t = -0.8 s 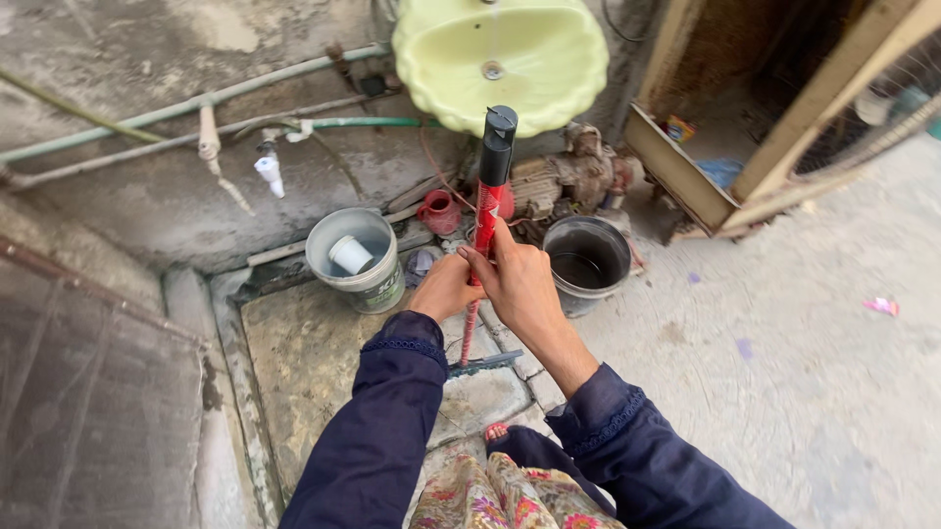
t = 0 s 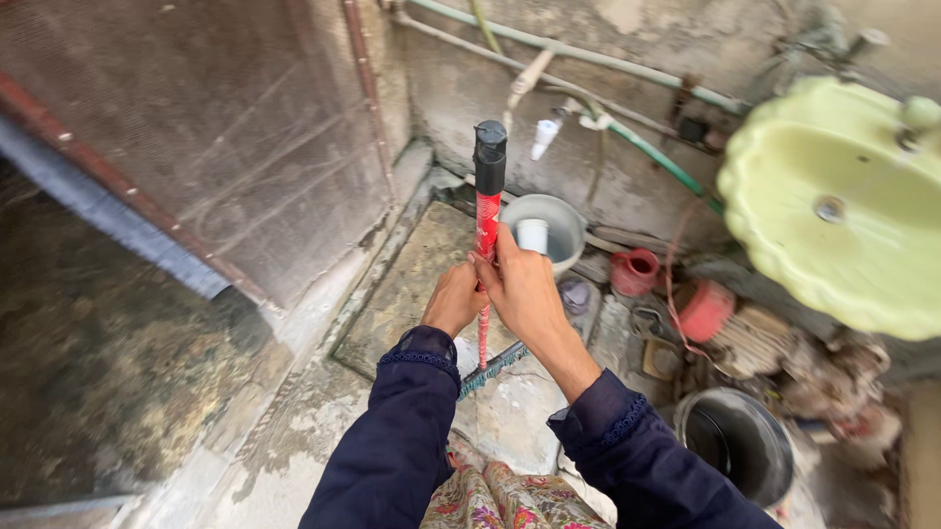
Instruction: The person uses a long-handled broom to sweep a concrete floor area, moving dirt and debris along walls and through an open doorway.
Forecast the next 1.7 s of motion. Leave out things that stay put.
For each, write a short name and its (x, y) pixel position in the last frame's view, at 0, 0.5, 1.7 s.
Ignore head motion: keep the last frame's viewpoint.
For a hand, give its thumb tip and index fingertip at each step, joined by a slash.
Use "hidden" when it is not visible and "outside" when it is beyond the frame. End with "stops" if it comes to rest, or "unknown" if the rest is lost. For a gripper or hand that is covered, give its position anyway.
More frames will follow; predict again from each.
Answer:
red-handled floor squeegee broom: (485, 272) (388, 223) (305, 207)
left hand: (492, 288)/(482, 285) (405, 241)/(389, 241) (310, 204)/(313, 205)
right hand: (473, 256)/(491, 242) (366, 196)/(377, 173) (252, 159)/(260, 148)

